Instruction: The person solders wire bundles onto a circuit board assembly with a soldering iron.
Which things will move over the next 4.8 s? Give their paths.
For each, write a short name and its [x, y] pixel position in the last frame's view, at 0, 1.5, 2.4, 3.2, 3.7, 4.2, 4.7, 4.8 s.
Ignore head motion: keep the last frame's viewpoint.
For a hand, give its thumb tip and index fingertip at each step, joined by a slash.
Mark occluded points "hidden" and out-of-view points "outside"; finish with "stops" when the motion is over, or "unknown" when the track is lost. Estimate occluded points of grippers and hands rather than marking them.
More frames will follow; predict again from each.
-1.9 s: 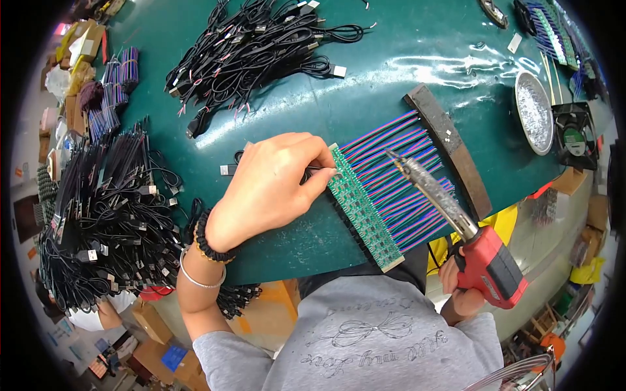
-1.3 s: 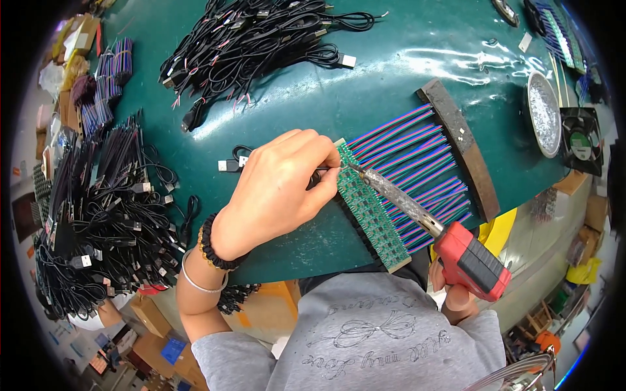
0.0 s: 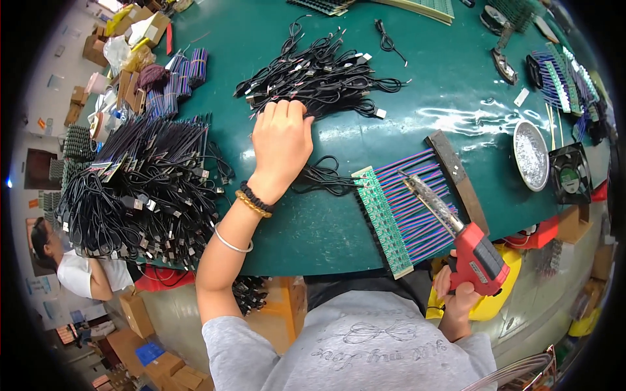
red soldering gun: [468, 239] [484, 239] [479, 252] [456, 205] [449, 235] [477, 257] [457, 267] [456, 266]
black USB cable: hidden [318, 81] [365, 192] [354, 218] [332, 226] [342, 192] stops
left hand: [308, 118]/[302, 113] [347, 56]/[348, 52] [357, 193]/[361, 189] [397, 269]/[394, 261] [381, 268]/[385, 259] [354, 187]/[353, 183] stops
right hand: [470, 291]/[454, 246] [484, 288]/[468, 244] [469, 297]/[459, 255] [426, 255]/[444, 222] [407, 269]/[412, 260] [464, 313]/[452, 261] [442, 305]/[441, 305] [438, 306]/[440, 305]

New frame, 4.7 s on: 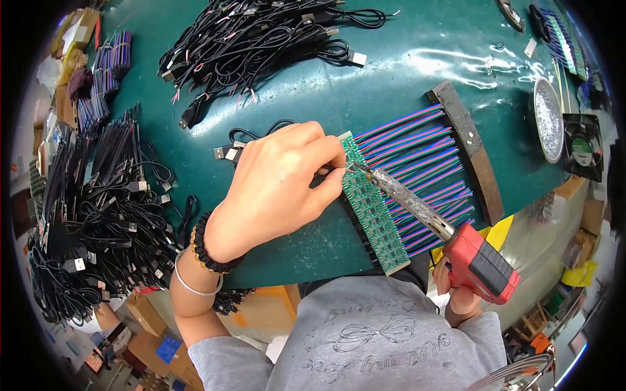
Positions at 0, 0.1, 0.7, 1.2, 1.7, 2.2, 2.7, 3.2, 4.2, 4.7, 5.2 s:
red soldering gun: [460, 242] [459, 242] [464, 243] [481, 237] [470, 242] [459, 245] [448, 249] [460, 245] [484, 232] [478, 211] [456, 205]
black USB cable: [319, 178] [316, 180] [317, 178] [323, 177] [326, 184] [326, 186] [329, 188] [329, 182] [276, 183] stops
black USB cable: hidden hidden hidden hidden hidden hidden hidden hidden [154, 109] [339, 310] [349, 318]
left hand: [329, 171]/[328, 164] [328, 171]/[327, 165] [327, 170]/[326, 163] [332, 168]/[329, 163] [336, 171]/[329, 169] [338, 173]/[329, 174] [337, 172]/[329, 172] [337, 169]/[329, 169] [124, 68]/[125, 69] [373, 228]/[370, 223] [395, 261]/[395, 255]
right hand: [445, 286]/[445, 289] [440, 287]/[443, 288] [445, 284]/[444, 284] [479, 297]/[450, 250] [473, 300]/[454, 278] [445, 289]/[447, 276] [435, 288]/[443, 276] [449, 291]/[441, 288] [479, 294]/[462, 231] [428, 261]/[444, 222] [399, 259]/[415, 228]

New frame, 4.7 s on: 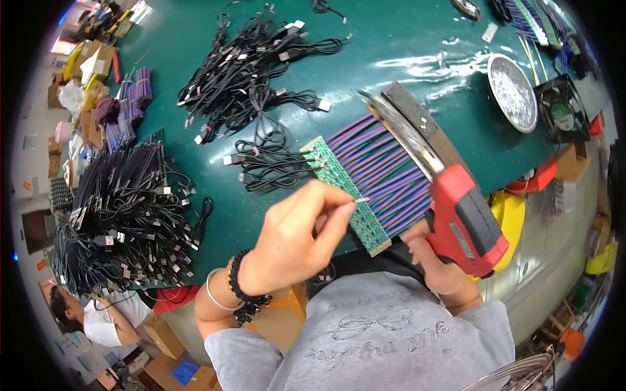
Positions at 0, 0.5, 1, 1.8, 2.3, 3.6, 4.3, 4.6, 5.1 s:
red soldering gun: [450, 189] [431, 188] [427, 192] [456, 239] [462, 233] [446, 206] [428, 204] [470, 232] [454, 239]
black USB cable: [322, 278] [338, 296] [382, 238] [314, 186] [316, 192] [324, 219] [314, 200] [314, 189] [317, 187]
left hand: [345, 205]/[341, 200] [373, 237]/[371, 231] [371, 237]/[368, 232] [320, 180]/[314, 178] [320, 185]/[313, 185] [336, 205]/[328, 206] [326, 191]/[319, 192] [324, 180]/[317, 180] [325, 178]/[316, 179]
right hand: [411, 242]/[419, 202] [387, 244]/[395, 212] [388, 245]/[394, 224] [446, 284]/[443, 280] [447, 280]/[442, 279] [411, 265]/[406, 238] [394, 269]/[396, 234] [471, 290]/[438, 282] [441, 276]/[446, 268]

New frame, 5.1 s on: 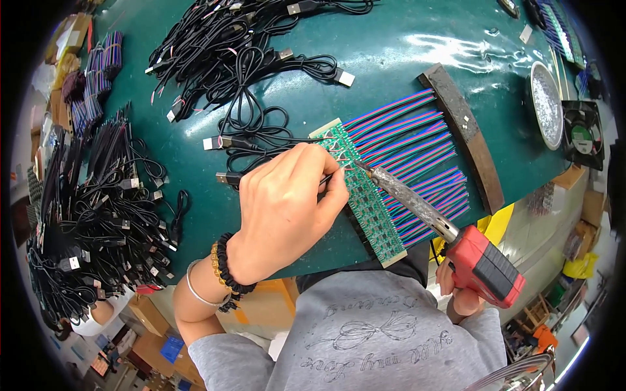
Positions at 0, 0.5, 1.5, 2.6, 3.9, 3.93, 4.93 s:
red soldering gun: [464, 244] [465, 245] [461, 246] [486, 218] [450, 183] [446, 182] [499, 216]
black USB cable: [324, 183] [323, 181] [320, 178] [292, 205] [292, 205] [292, 205] hidden
black USB cable: hidden hidden hidden [207, 149] [377, 246] [380, 246] [330, 197]
right hand: [447, 282]/[452, 273] [450, 288]/[449, 288] [444, 284]/[449, 281] [484, 288]/[462, 222] [402, 250]/[409, 234] [400, 251]/[410, 231] [452, 264]/[470, 214]

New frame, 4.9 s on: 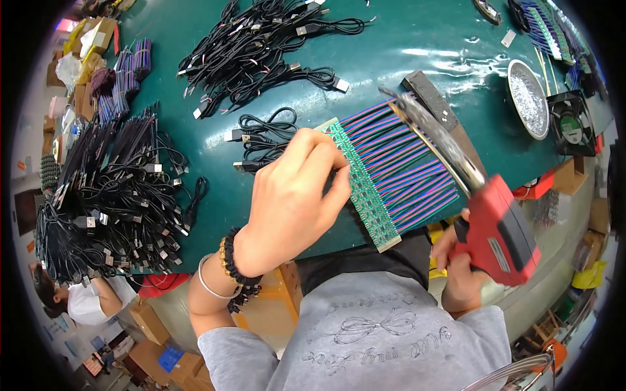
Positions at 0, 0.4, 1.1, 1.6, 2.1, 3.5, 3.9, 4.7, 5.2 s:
red soldering gun: [487, 200] [492, 235] [452, 245] [469, 231] [480, 233] [458, 247] [452, 237] [456, 238] [481, 222]
black USB cable: [330, 181] [332, 174] [347, 166] [347, 167] [328, 158] [340, 170] [336, 159] [335, 163] [312, 177]
left hand: [338, 172]/[334, 167] [339, 173]/[333, 169] [340, 174]/[334, 169] [340, 172]/[337, 168] [327, 171]/[338, 167] [324, 179]/[344, 173] [332, 173]/[342, 168] [325, 176]/[343, 170] [335, 167]/[338, 154]
right hand: [446, 249]/[460, 202] [485, 301]/[464, 233] [443, 283]/[450, 272] [463, 284]/[449, 248] [481, 296]/[460, 234] [448, 286]/[445, 290] [442, 272]/[438, 276] [441, 279]/[438, 278] [481, 282]/[458, 229]

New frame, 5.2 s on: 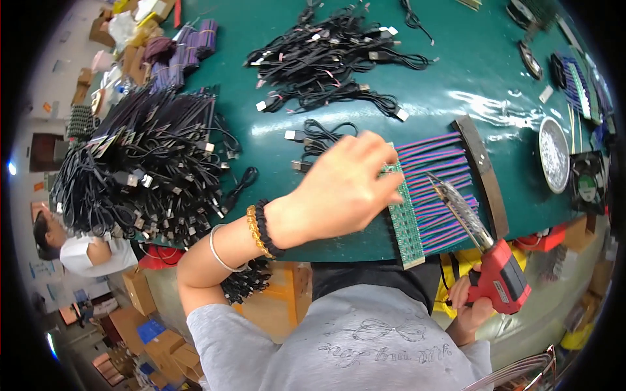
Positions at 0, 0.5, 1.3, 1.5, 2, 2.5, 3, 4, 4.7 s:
red soldering gun: [493, 256] [496, 257] [456, 212] [457, 229] [490, 217] [477, 286] [465, 283] [485, 276] [478, 283]
black USB cable: [360, 189] [337, 197] [337, 197] [337, 197] [337, 197] hidden hidden hidden hidden
black USB cable: hidden [258, 110] [415, 257] [415, 259] [381, 229] [391, 194] [392, 194] [386, 201] [385, 200]
left hand: [380, 185]/[386, 174] [273, 106]/[268, 105] [402, 257]/[407, 253] [401, 260]/[407, 255] [392, 221]/[391, 217] [384, 196]/[377, 190] [385, 197]/[379, 189] [383, 200]/[381, 195] [378, 202]/[382, 194]
right hand: [485, 309]/[471, 260] [490, 308]/[475, 259] [409, 267]/[428, 239] [414, 269]/[422, 252] [437, 263]/[454, 234] [453, 330]/[454, 322] [444, 314]/[452, 301] [479, 326]/[469, 274] [476, 341]/[451, 314]

